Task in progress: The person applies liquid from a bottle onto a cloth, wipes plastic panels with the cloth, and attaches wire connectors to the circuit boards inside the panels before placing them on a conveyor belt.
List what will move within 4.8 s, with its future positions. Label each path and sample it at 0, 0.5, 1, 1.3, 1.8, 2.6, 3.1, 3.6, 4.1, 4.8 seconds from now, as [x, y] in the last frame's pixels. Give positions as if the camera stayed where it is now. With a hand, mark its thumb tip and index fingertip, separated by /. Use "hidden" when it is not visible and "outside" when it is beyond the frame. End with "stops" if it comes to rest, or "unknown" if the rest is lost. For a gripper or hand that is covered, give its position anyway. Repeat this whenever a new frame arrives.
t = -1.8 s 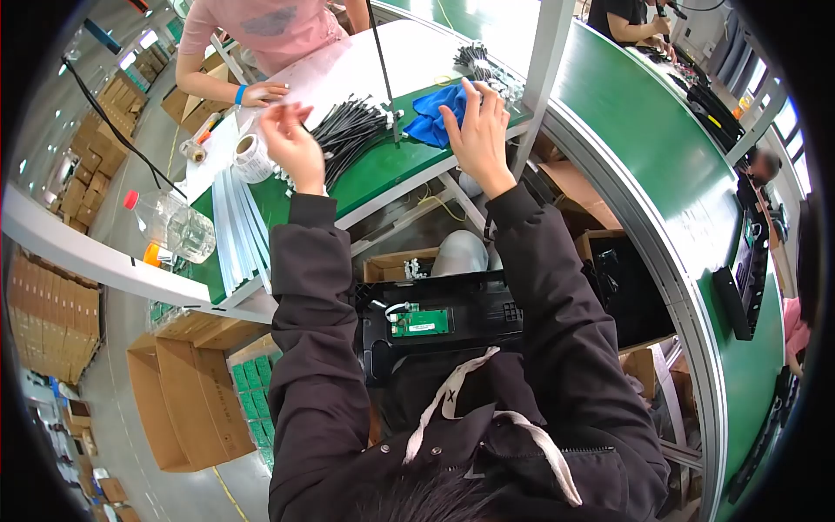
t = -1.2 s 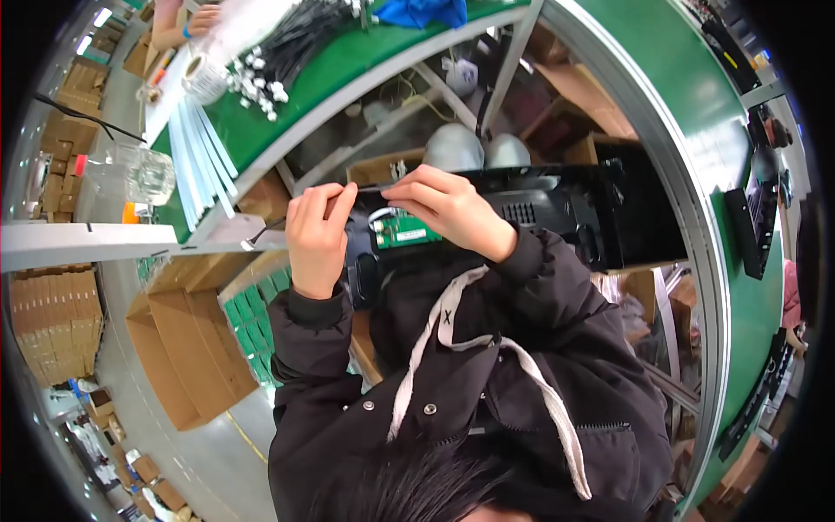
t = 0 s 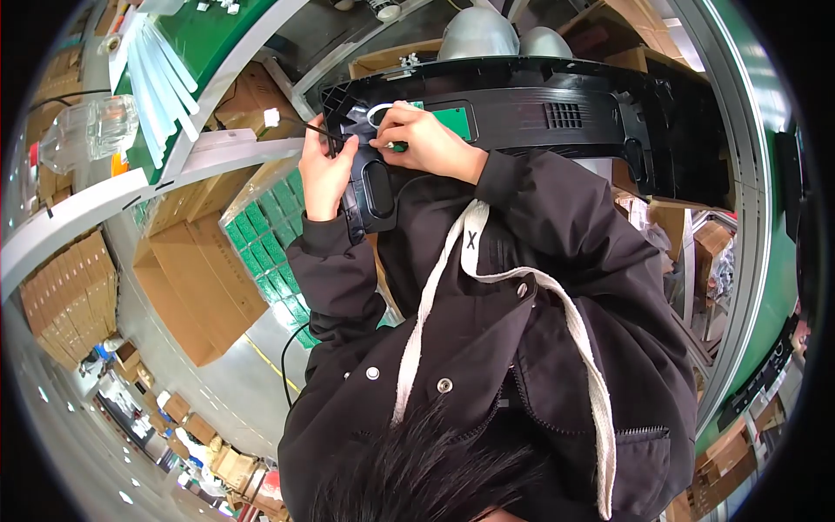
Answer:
black plastic panel with circuit board: [502, 120] [506, 115] [506, 114] [507, 113] [511, 113] [524, 110] [553, 116] [522, 108] [643, 142] hidden
black wire with white connectors: [324, 132] [332, 137] [336, 140] [326, 139] [324, 150] [331, 157] [326, 159] [305, 141] [250, 93] hidden
left hand: [353, 137]/[326, 116] [356, 142]/[325, 116] [356, 137]/[326, 115] [358, 135]/[328, 115] [364, 140]/[333, 115] [356, 150]/[334, 111] [364, 165]/[348, 118] [327, 201]/[328, 140] [247, 195]/[301, 22] unknown
right hand: [386, 152]/[380, 144] [391, 154]/[386, 146] [389, 152]/[383, 147] [391, 151]/[383, 147] [391, 156]/[390, 147] [392, 152]/[389, 138] [575, 50]/[579, 44] unknown

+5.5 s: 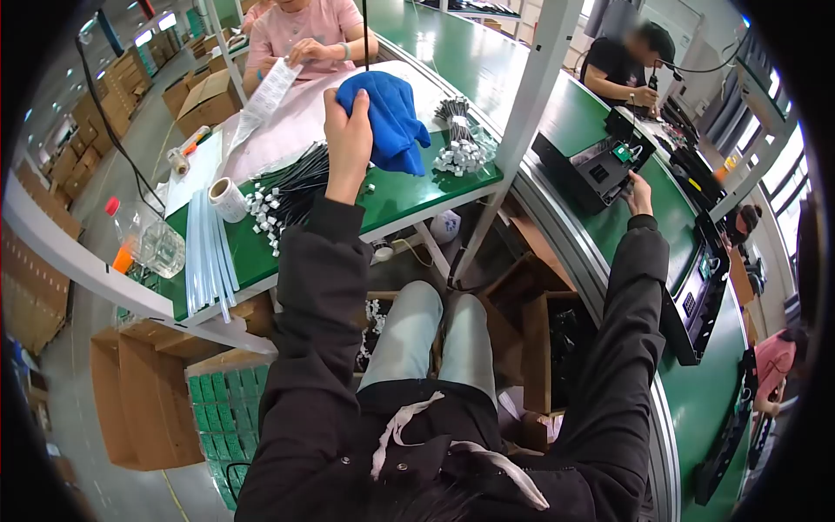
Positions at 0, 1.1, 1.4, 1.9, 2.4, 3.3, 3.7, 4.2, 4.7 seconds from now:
black plastic panel with circuit board: [598, 163] [577, 162] [577, 162] hidden hidden hidden hidden hidden hidden
blue cloth: [389, 120] [403, 285] [379, 290] [372, 323] [347, 351] [340, 365] [344, 354] [559, 327] [673, 284]
clear bottle with red cap: [150, 240] [142, 209] [149, 233] [252, 327] [220, 324] [231, 350] [142, 265] [146, 242] [153, 244]
left hand: [363, 90]/[357, 94] [160, 212]/[119, 210] [172, 238]/[115, 216] [263, 367]/[288, 326] [252, 354]/[281, 336] [235, 372]/[216, 331] [157, 264]/[108, 250] [148, 224]/[119, 242] [157, 224]/[114, 234]
right hand: [628, 170]/[628, 172] [442, 265]/[411, 260] [420, 261]/[381, 257] [412, 295]/[359, 291] [383, 313]/[331, 308] [370, 337]/[320, 340] [387, 330]/[342, 332] [592, 328]/[596, 286] [686, 251]/[683, 259]

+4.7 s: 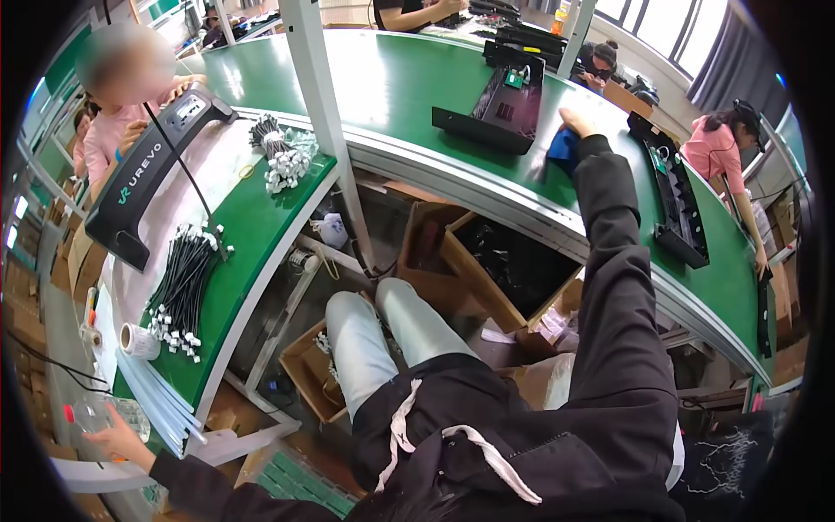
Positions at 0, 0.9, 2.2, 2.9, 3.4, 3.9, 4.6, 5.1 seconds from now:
black plastic panel with circuit board: [502, 102] [555, 104] [372, 390] [409, 360] [398, 367] [386, 364] [344, 394] [344, 394]
blue cloth: [564, 146] [633, 125] [443, 303] [345, 410] [509, 265] [341, 249] [247, 235] [243, 236]
left hand: [104, 400]/[84, 431] [235, 424]/[196, 399] [309, 441]/[291, 427] [317, 450]/[301, 436] [310, 442]/[296, 429] [290, 413]/[287, 398] [199, 262]/[194, 260] [175, 246]/[170, 248]
right hand: [557, 110]/[559, 119] [610, 126]/[616, 121] [475, 311]/[453, 268] [350, 445]/[328, 436] [529, 257]/[527, 245] [351, 201]/[342, 190] [264, 202]/[267, 180] [271, 213]/[272, 195]

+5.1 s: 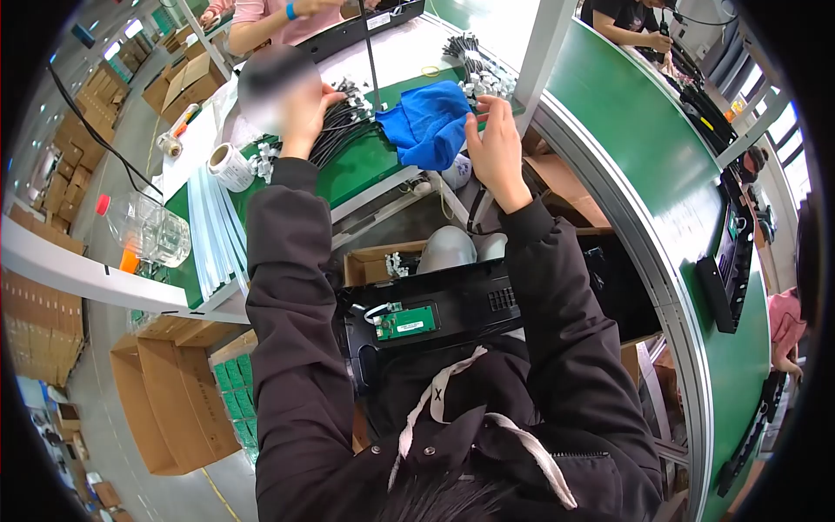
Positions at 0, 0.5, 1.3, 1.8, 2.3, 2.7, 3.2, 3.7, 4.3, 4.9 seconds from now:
black plastic panel with circuit board: [450, 307] [450, 307] [450, 307] [450, 307] [467, 320] [471, 317] [470, 314] [472, 312] [478, 309] [486, 305]
black plastic panel with circuit board: [729, 258] [729, 258] [729, 258] [729, 258] [729, 258] [729, 258] [729, 258] [729, 258] [729, 258] [689, 178]
black wire with white connectors: [326, 99] [245, 80] [294, 255] [335, 347] [337, 360] [343, 351] [344, 348] [352, 341] [336, 336] [338, 321]
left hand: [340, 96]/[332, 94] [229, 69]/[225, 70] [321, 161]/[332, 148] [355, 355]/[351, 357] [365, 343]/[352, 324] [360, 340]/[349, 327] [360, 338]/[347, 321] [364, 340]/[342, 315] [359, 345]/[347, 317] [361, 366]/[353, 323]
right hand: [470, 118]/[479, 104] [428, 154]/[430, 143] [435, 187]/[439, 166] [390, 343]/[384, 335] [382, 350]/[376, 342] [379, 347]/[375, 341] [380, 347]/[378, 339] [387, 345]/[392, 337] [386, 343]/[389, 334] [705, 211]/[707, 212]

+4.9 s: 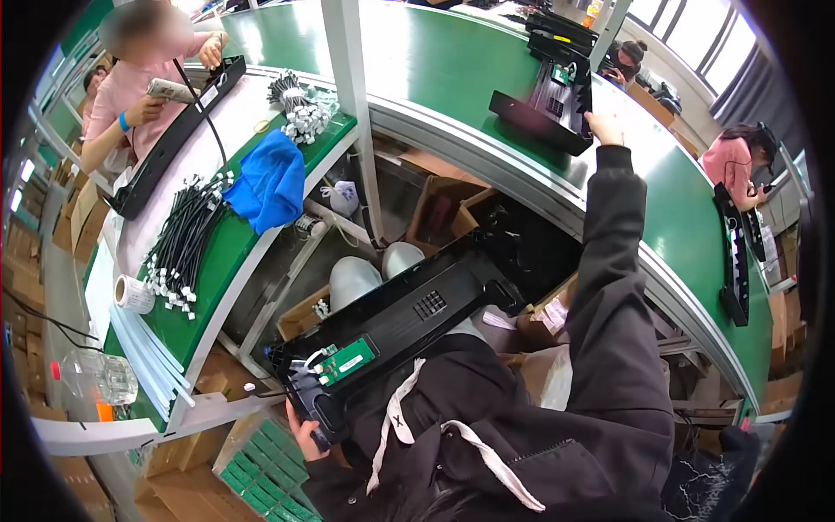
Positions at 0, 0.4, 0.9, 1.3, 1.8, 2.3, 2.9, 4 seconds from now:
black plastic panel with circuit board: [398, 320] [384, 328] [385, 305] [502, 136] [486, 72] [450, 49] stops
black plastic panel with circuit board: [555, 98] [601, 130] [611, 139] [611, 139] [611, 139] [611, 139] [611, 139] [626, 136]
blue cloth: [267, 181] [267, 181] [267, 181] [267, 181] [272, 170] [260, 181] [614, 168] [693, 146]
black wire with white connectors: [277, 393] [259, 393] [217, 368] hidden hidden hidden hidden hidden
left hand: [315, 424]/[292, 389] [285, 434]/[258, 388] [240, 403]/[217, 327] [135, 308]/[131, 253] [305, 215]/[275, 184] [284, 194]/[271, 180] [428, 350]/[439, 328] [409, 368]/[409, 351]
right hand: [589, 120]/[592, 120] [635, 155]/[640, 157] [511, 284]/[501, 258] [571, 200]/[578, 195] [537, 86]/[540, 89] [453, 66]/[453, 72] [645, 165]/[646, 135] [669, 165]/[679, 174]

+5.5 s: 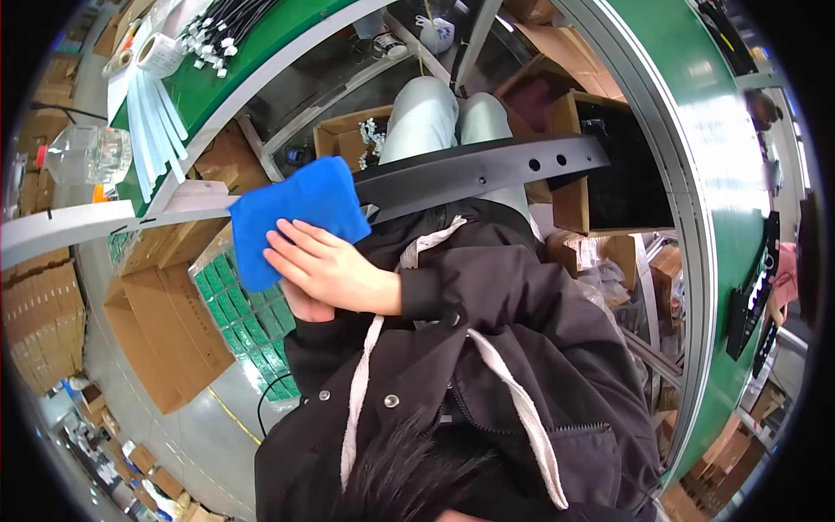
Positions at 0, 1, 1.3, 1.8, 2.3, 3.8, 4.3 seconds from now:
black plastic panel with circuit board: [431, 180] [427, 185] [468, 163] [421, 171] [396, 141] [420, 141] [420, 141]
blue cloth: [298, 215] [543, 133] [337, 197] outside outside outside hidden
black wire with white connectors: hidden hidden hidden hidden hidden [260, 157] [253, 173]
left hand: [279, 255]/[290, 229] [272, 252]/[287, 231] [270, 252]/[285, 233] [268, 244]/[280, 227] [268, 157]/[286, 143] [272, 152]/[287, 149] [268, 164]/[270, 163]
right hand: [307, 268]/[282, 244] [531, 167]/[527, 146] [378, 152]/[362, 138] outside [480, 108]/[464, 95] [338, 152]/[329, 141] [314, 172]/[313, 163]

